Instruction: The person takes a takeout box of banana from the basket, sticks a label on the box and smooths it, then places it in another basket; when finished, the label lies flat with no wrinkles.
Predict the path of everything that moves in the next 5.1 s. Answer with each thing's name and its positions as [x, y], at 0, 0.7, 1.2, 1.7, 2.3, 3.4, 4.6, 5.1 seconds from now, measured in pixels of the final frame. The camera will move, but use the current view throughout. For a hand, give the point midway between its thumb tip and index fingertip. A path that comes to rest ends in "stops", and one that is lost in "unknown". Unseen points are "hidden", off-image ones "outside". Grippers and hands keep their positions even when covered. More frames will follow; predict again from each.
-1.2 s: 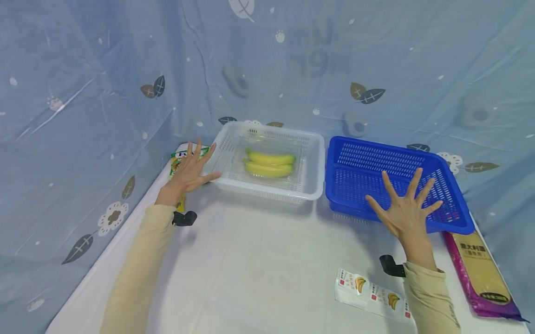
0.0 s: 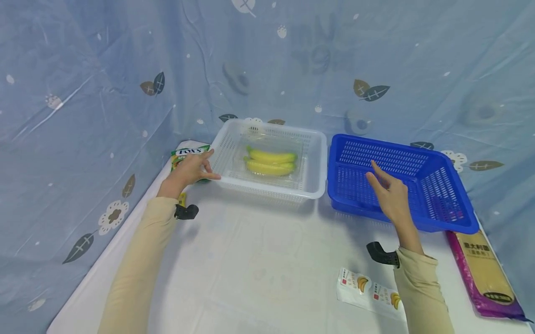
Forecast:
right hand: [374, 167] [352, 168] [334, 165] [325, 157] [311, 152] [287, 162] [285, 162] [286, 167]

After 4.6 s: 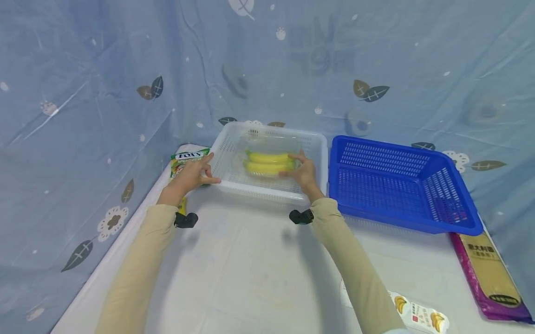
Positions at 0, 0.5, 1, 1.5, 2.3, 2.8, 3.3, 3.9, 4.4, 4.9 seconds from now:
clear plastic box of bananas: [270, 163] [273, 163] [274, 161] [272, 164] [270, 163] [270, 162] [271, 169] [276, 175] [283, 181] [290, 199]
right hand: [285, 164] [287, 169] [290, 170] [289, 175] [291, 174] [293, 172] [296, 182] [303, 193] [317, 203] [329, 222]

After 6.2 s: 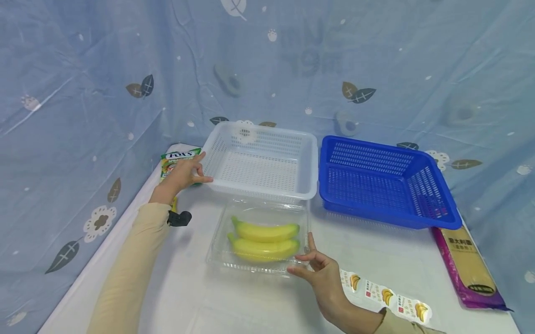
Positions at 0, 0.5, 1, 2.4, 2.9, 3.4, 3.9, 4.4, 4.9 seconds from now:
clear plastic box of bananas: [263, 238] [256, 237] [249, 235] stops
left hand: [205, 182] [205, 182] [205, 181] [209, 178] [247, 215] [315, 254] [346, 280] [338, 274] [337, 277]
right hand: [292, 264] [281, 267] [272, 264] [313, 258] [342, 268] [364, 277] [370, 280] [363, 281] [359, 283]

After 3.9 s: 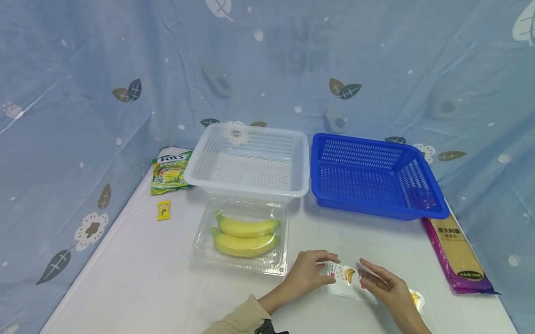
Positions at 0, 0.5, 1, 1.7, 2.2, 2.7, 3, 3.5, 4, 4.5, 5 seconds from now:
white banana label sticker: [344, 274] [343, 272] [342, 273] [354, 272] [354, 266] [346, 258] [346, 256] [340, 254] [333, 246] [318, 239] [302, 232]
left hand: [340, 274] [332, 269] [332, 272] [334, 273] [317, 264] [262, 241] [231, 235] [212, 243] stops
right hand: [363, 273] [357, 275] [353, 276] [367, 273] [365, 268] [358, 260] [356, 259] [350, 256] [343, 250] [328, 240] [312, 233]

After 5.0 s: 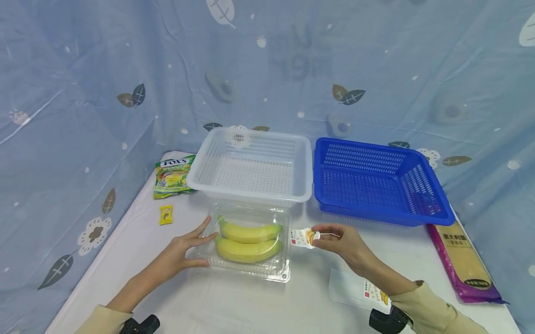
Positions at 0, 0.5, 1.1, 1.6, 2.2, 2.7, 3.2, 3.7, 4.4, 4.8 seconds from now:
white banana label sticker: [304, 238] [286, 227] [266, 223] [257, 223] [250, 227] stops
right hand: [315, 238] [296, 228] [274, 221] [262, 219] [253, 222] [251, 225] [250, 227] [248, 214] [250, 214] [248, 220]

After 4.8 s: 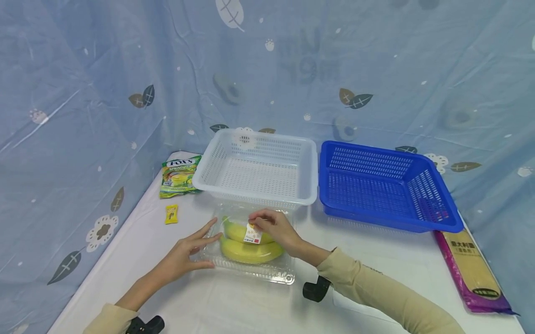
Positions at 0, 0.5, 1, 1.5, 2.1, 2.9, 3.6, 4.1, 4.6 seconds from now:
clear plastic box of bananas: [252, 242] [252, 242] [252, 242] [252, 242] [252, 242] [251, 244] [265, 237] [270, 219] [280, 205]
white banana label sticker: [253, 231] [252, 230] [254, 231] [254, 231] [254, 231] [253, 229] [267, 220] [272, 201] [283, 187]
right hand: [253, 222] [247, 235] [274, 215] [363, 198] [431, 203] [446, 221] [448, 226] [448, 226] unknown

